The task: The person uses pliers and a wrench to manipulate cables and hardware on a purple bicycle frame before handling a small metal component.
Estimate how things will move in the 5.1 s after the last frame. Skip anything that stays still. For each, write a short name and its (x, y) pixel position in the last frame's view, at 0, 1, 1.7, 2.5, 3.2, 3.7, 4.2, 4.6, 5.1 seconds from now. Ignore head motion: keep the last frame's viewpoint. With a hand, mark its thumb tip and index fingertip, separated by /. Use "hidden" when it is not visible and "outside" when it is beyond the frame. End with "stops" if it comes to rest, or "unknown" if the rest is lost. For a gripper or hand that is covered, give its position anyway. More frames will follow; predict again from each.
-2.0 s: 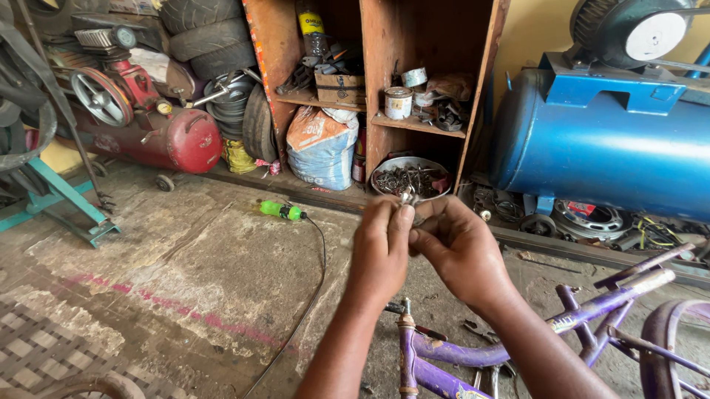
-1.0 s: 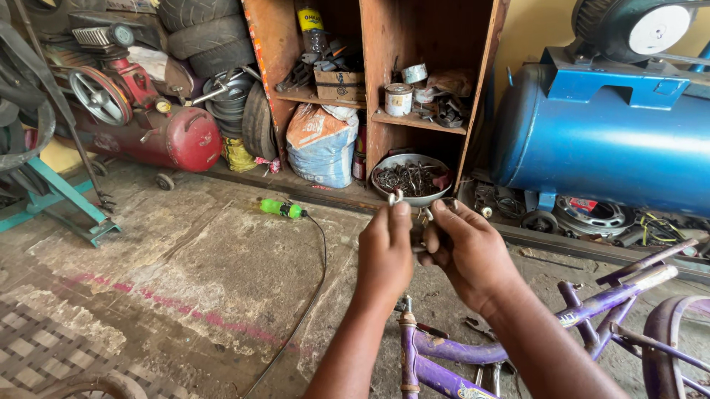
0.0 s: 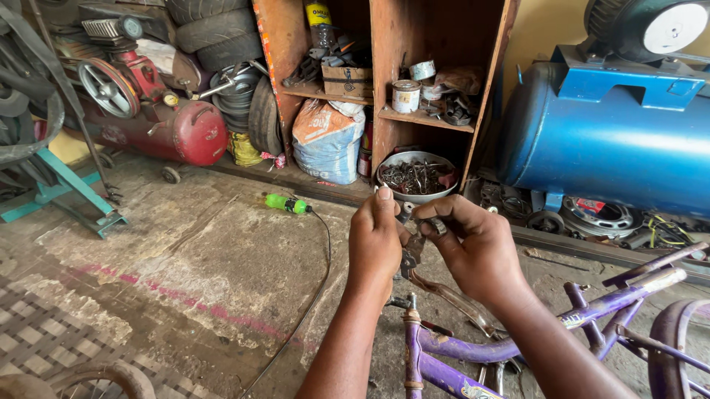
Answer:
small silver open-end wrench: (379, 195) (380, 197) (386, 206) (330, 213) (139, 260) (89, 267) (127, 251) (148, 233) (140, 239)
rusty brake lever with clamp: (424, 266) (428, 268) (417, 224) (383, 262) (211, 303) (156, 312) (187, 277) (212, 271) (202, 275)
left hand: (385, 188)/(403, 209) (397, 191)/(404, 205) (404, 199)/(424, 203) (343, 196)/(365, 217) (142, 234)/(193, 249) (95, 242)/(139, 264) (132, 219)/(163, 236) (169, 211)/(186, 227) (162, 216)/(180, 234)
right hand: (425, 227)/(423, 217) (437, 226)/(432, 226) (428, 219)/(432, 220) (384, 233)/(388, 222) (199, 253)/(201, 245) (136, 274)/(140, 257) (176, 236)/(177, 226) (203, 226)/(215, 226) (193, 230)/(205, 221)

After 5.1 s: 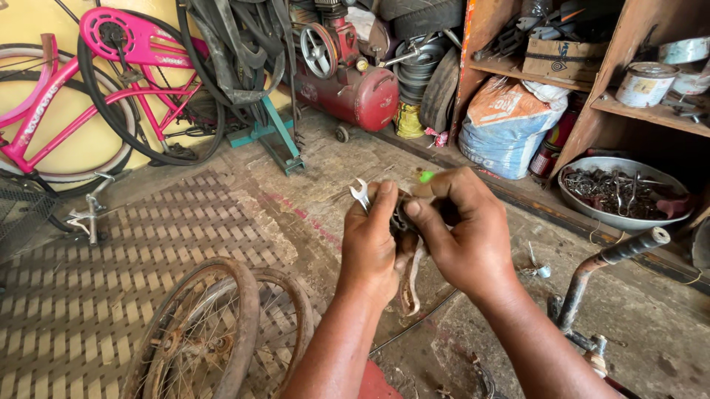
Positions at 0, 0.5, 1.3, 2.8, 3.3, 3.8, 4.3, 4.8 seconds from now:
small silver open-end wrench: (363, 199) (369, 199) (399, 223) hidden hidden hidden hidden hidden
purple bicycle frame with handlebar: (586, 346) (586, 346) (586, 346) outside outside outside (609, 305) (579, 299)
left hand: (387, 183)/(397, 205) (391, 188)/(403, 206) (403, 200)/(416, 203) outside outside (457, 253)/(450, 236) (404, 122)/(386, 105) (425, 200)/(426, 184)
right hand: (413, 204)/(428, 198) (411, 204)/(421, 199) (482, 187)/(486, 173) outside outside outside (621, 267)/(590, 267) (587, 280)/(564, 277)

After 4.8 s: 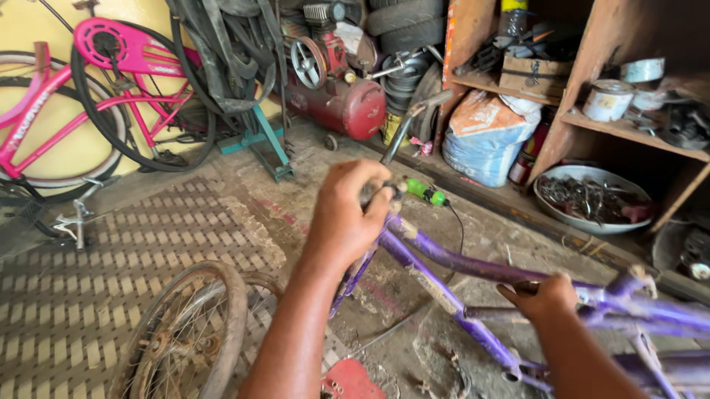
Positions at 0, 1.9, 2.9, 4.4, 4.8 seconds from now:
purple bicycle frame with handlebar: (521, 282) (620, 335) (599, 351) (617, 302) (552, 292)
long silver ring spanner: hidden outside outside (459, 206) (424, 207)
left hand: (384, 192)/(383, 178) (467, 289)/(477, 276) outside (403, 240)/(392, 221) (407, 271)/(385, 269)
right hand: (548, 274)/(529, 272) outside outside (459, 224)/(454, 193) (427, 221)/(421, 197)

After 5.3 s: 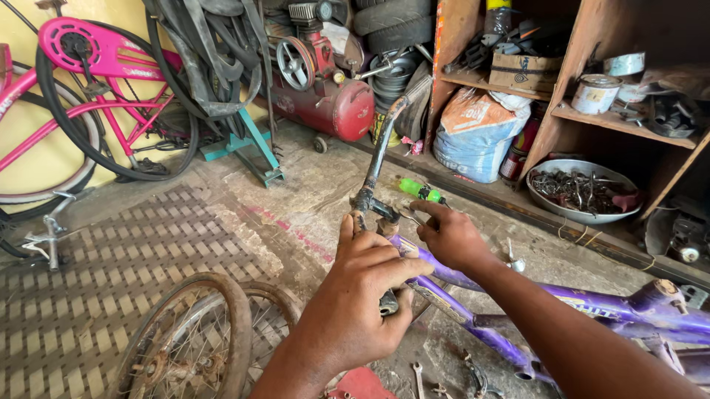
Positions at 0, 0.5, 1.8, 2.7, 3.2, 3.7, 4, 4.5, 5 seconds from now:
purple bicycle frame with handlebar: (544, 304) (525, 293) (535, 315) (550, 316) (517, 322) (574, 318) (567, 318) (554, 316) (557, 318)
long silver ring spanner: (415, 219) hidden hidden (414, 234) (423, 233) (421, 232) (419, 231) (416, 229) (413, 237)
left hand: (405, 293)/(426, 273) (409, 283)/(419, 279) (437, 290)/(444, 291) (491, 342)/(443, 344) (416, 353)/(365, 365) (535, 315)/(505, 304) (552, 311)/(526, 295) (541, 319)/(515, 300) (539, 328)/(517, 309)
right hand: (420, 230)/(415, 202) (412, 233)/(407, 197) (408, 251)/(402, 217) (419, 254)/(410, 225) (424, 236)/(434, 233) (433, 258)/(420, 227) (419, 260)/(416, 237) (424, 244)/(425, 234) (436, 267)/(443, 242)

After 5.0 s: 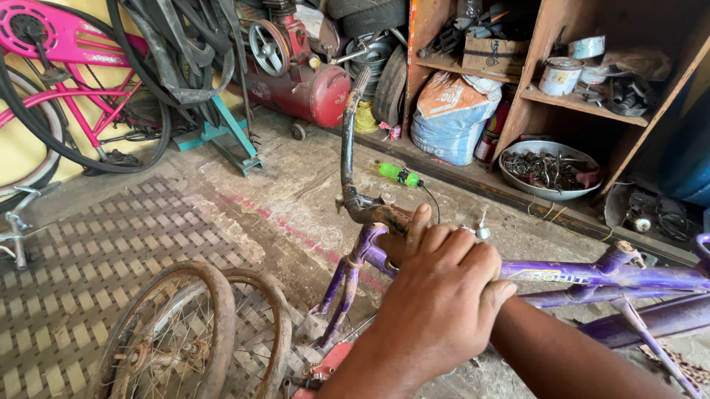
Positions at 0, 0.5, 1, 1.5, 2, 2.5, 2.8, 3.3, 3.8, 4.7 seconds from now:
purple bicycle frame with handlebar: (527, 275) (486, 281) (467, 295) (485, 284) (481, 272) (481, 273) (490, 272) (459, 280) (455, 280) (468, 277)
long silver ring spanner: (393, 212) (390, 220) (401, 165) (382, 164) (407, 188) (384, 217) (375, 225) (397, 195) (385, 203) (375, 197)
left hand: (511, 286)/(491, 271) (302, 314)/(269, 320) (282, 260)/(270, 268) (281, 184)/(281, 173) (317, 151)/(307, 157) (327, 156)/(315, 162) (309, 151)/(307, 153) (272, 188)/(277, 177) (273, 216)/(271, 209) (338, 188)/(324, 187)
right hand: (416, 246)/(422, 221) (422, 222)/(415, 214) (413, 191)/(411, 189) (393, 196)/(398, 191) (391, 189)/(389, 183) (372, 207)/(381, 204) (374, 221)/(361, 213) (415, 205)/(409, 202) (384, 201)/(388, 192) (380, 194)/(381, 185)

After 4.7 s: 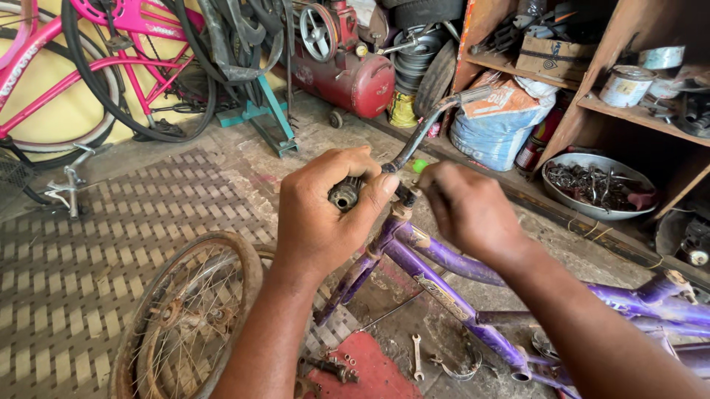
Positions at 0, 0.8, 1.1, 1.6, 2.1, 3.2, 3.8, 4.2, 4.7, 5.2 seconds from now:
purple bicycle frame with handlebar: (521, 288) (538, 283) (545, 287) (522, 298) (454, 308) (546, 298) (504, 287) (470, 273) (515, 303) (509, 311)
long silver ring spanner: (419, 192) (413, 213) (417, 207) (438, 210) (374, 148) (417, 218) (430, 179) (397, 172) (365, 249) (430, 222)
left hand: (389, 178)/(373, 175) (363, 157)/(354, 149) (385, 164)/(368, 154) (332, 182)/(331, 170) (270, 239)/(280, 220) (306, 174)/(285, 144) (304, 198)/(285, 176) (303, 196)/(287, 169) (305, 171)/(282, 163) (318, 152)/(297, 143)
right hand: (425, 189)/(428, 180) (411, 252)/(407, 241) (416, 244)/(410, 233) (468, 230)/(465, 229) (376, 168)/(376, 151) (430, 264)/(420, 247) (452, 160)/(459, 150) (398, 126)/(415, 110) (347, 266)/(353, 245) (447, 270)/(439, 223)

